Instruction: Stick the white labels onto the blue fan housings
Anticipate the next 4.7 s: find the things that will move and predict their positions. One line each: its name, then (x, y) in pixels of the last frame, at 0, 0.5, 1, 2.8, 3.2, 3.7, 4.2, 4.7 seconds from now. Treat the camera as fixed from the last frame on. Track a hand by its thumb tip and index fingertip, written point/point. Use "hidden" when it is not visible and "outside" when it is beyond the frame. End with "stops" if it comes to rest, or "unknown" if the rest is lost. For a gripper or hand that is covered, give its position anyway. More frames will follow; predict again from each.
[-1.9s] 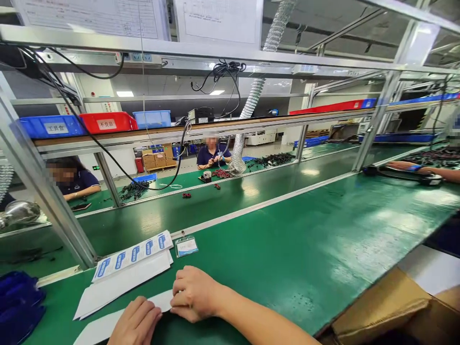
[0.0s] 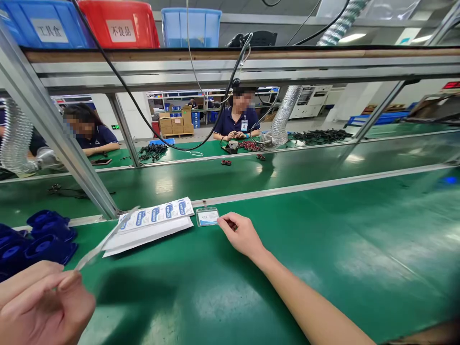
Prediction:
white label backing sheet: hidden (140, 278) hidden (182, 277) (179, 275) (177, 275) (186, 271) (193, 267)

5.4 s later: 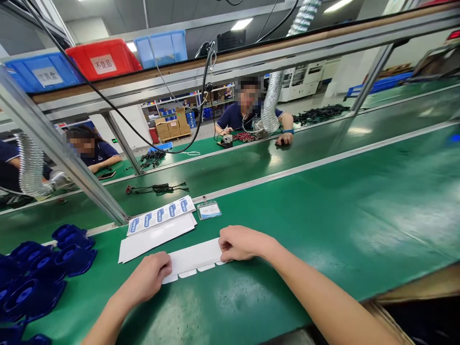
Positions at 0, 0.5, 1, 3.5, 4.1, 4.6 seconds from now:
white label backing sheet: (194, 259) (203, 255) (208, 249) (172, 245) stops
white and blue product label: hidden hidden hidden (183, 218) (184, 223) (194, 219)
left hand: (169, 265)/(165, 275) (172, 265)/(168, 275) (184, 262)/(176, 270) (176, 263)/(177, 252) (195, 277)/(179, 247) (182, 256)/(179, 252)
right hand: (223, 262)/(227, 259) (226, 255)/(235, 231) (193, 260)/(193, 252) (200, 272)/(196, 220) (194, 291)/(187, 231) (203, 233)/(201, 216)

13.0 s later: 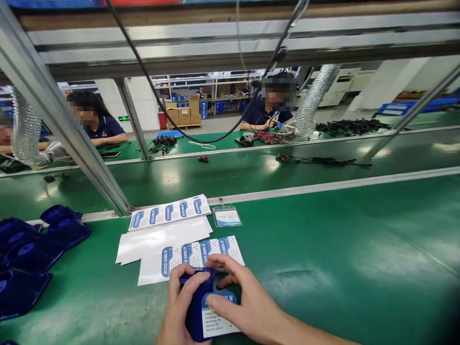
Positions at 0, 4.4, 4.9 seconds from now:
blue fan housing: (201, 305) hidden (206, 294)
white and blue product label: (220, 314) hidden (213, 300)

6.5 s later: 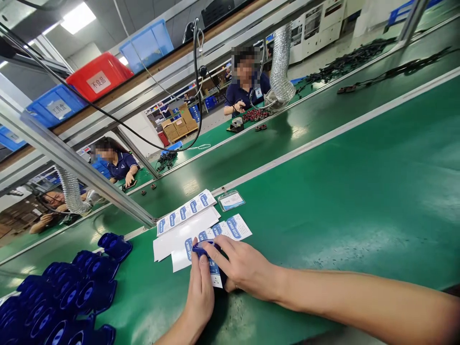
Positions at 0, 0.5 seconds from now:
white and blue product label: (213, 273) (203, 271)

